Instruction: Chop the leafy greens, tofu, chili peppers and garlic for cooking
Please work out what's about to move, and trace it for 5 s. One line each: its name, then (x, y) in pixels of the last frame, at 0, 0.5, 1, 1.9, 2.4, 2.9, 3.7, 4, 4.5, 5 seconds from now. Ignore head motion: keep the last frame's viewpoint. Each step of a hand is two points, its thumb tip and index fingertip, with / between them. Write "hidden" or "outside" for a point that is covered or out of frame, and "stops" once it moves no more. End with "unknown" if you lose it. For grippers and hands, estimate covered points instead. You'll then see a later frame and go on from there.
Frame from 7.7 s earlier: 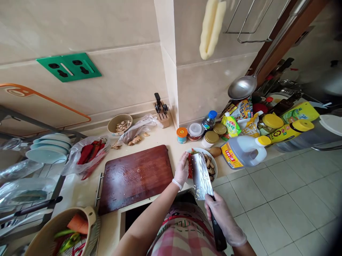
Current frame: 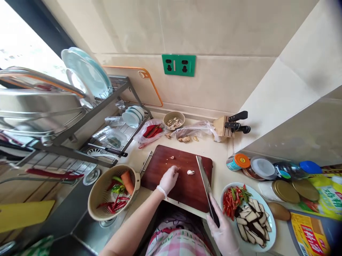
steel cleaver with black handle: (206, 186) (199, 191) (197, 186) (189, 187) (192, 187) (193, 185) (180, 188) (196, 186) (205, 166) (204, 163)
garlic clove: hidden hidden (168, 173) hidden hidden hidden (181, 175) stops
left hand: (177, 171)/(178, 167) (174, 159)/(173, 161) (168, 175)/(167, 177) (167, 178)/(169, 178) (164, 173)/(164, 170) (168, 178)/(171, 177) (160, 176)/(161, 163) (166, 169)/(168, 159) (162, 183)/(166, 178) (174, 188)/(179, 185)
right hand: (207, 214)/(207, 197) (197, 221)/(199, 203) (192, 217)/(192, 198) (192, 219)/(189, 200) (191, 221)/(189, 203) (192, 219)/(190, 199) (187, 220)/(182, 200) (193, 217)/(195, 198) (201, 185)/(203, 174) (192, 173)/(193, 175)

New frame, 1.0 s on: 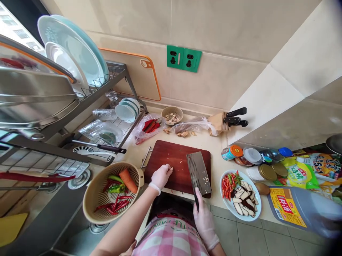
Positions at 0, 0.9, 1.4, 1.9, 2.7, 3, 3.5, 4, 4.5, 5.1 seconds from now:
steel cleaver with black handle: (198, 178) (192, 180) (194, 179) (195, 178) (183, 181) (198, 178) (204, 159) (204, 156) stops
garlic clove: (171, 169) hidden hidden hidden (185, 169) stops
left hand: (172, 170)/(170, 172) (172, 173)/(173, 173) (168, 169)/(167, 166) (171, 173)/(174, 172) (163, 172)/(163, 159) (171, 164)/(171, 154) (168, 179)/(171, 173) (180, 182)/(184, 178) (187, 171)/(188, 166) (187, 169)/(187, 166)
right hand: (197, 206)/(195, 190) (198, 208)/(194, 191) (197, 210)/(194, 194) (198, 207)/(195, 190) (193, 210)/(187, 192) (200, 205)/(200, 188) (203, 176)/(204, 167) (194, 166)/(194, 168) (189, 165)/(189, 165) (195, 169)/(193, 169)

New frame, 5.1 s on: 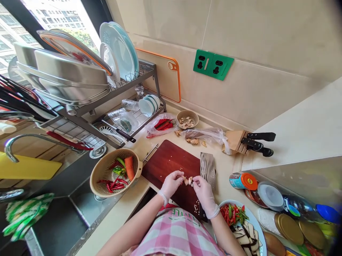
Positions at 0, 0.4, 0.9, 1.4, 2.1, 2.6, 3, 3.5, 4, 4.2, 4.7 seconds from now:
garlic clove: (190, 181) (187, 178) (188, 183) (188, 186) (187, 191) (188, 190) (189, 190) (188, 190) (190, 194) (192, 192) (193, 196)
left hand: (183, 178)/(185, 175) (185, 184)/(187, 183) (188, 185)/(192, 185) (188, 187)/(190, 188) (191, 191)/(190, 189) (187, 183)/(185, 183) (188, 187)/(183, 189) (187, 188)/(182, 190) (187, 192)/(185, 194) (188, 189)/(184, 189) (190, 191)/(187, 195)
right hand: (193, 182)/(191, 181) (191, 181)/(188, 178) (189, 186)/(188, 181) (190, 185)/(187, 183) (191, 186)/(188, 188) (188, 187)/(187, 187) (190, 190)/(188, 189) (189, 190)/(187, 190) (188, 194)/(187, 196) (188, 192)/(187, 193) (190, 193)/(189, 197)

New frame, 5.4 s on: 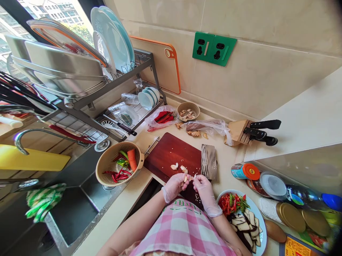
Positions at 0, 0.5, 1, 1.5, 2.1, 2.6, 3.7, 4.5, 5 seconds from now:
garlic clove: (186, 179) (185, 180) (190, 182) (189, 187) (184, 179) (187, 179) (185, 181) (189, 180) (185, 181)
left hand: (189, 176)/(190, 180) (187, 180)/(188, 174) (192, 182)/(194, 179) (192, 188)/(194, 185) (185, 177)/(188, 176) (189, 184)/(190, 181) (188, 175)/(186, 172) (190, 180)/(190, 176) (189, 182)/(188, 178)
right hand: (194, 178)/(194, 182) (193, 181)/(193, 185) (189, 179)/(190, 181) (188, 187)/(191, 188) (189, 181)/(190, 184) (188, 182)/(187, 185) (188, 183)/(185, 183) (192, 183)/(190, 187) (193, 182)/(191, 186)

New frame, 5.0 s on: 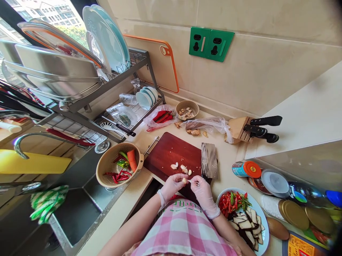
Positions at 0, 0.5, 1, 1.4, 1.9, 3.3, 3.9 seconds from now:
left hand: (189, 182)/(188, 178) (189, 182)/(189, 178) (190, 183)/(188, 181) (185, 175)/(188, 170) (186, 170)/(185, 173) (189, 178)/(191, 179) unknown
right hand: (193, 182)/(191, 185) (190, 182)/(189, 183) (193, 180)/(193, 184) (198, 178)/(197, 181) (193, 177)/(191, 180) (192, 178)/(192, 181) (193, 182)/(189, 184)

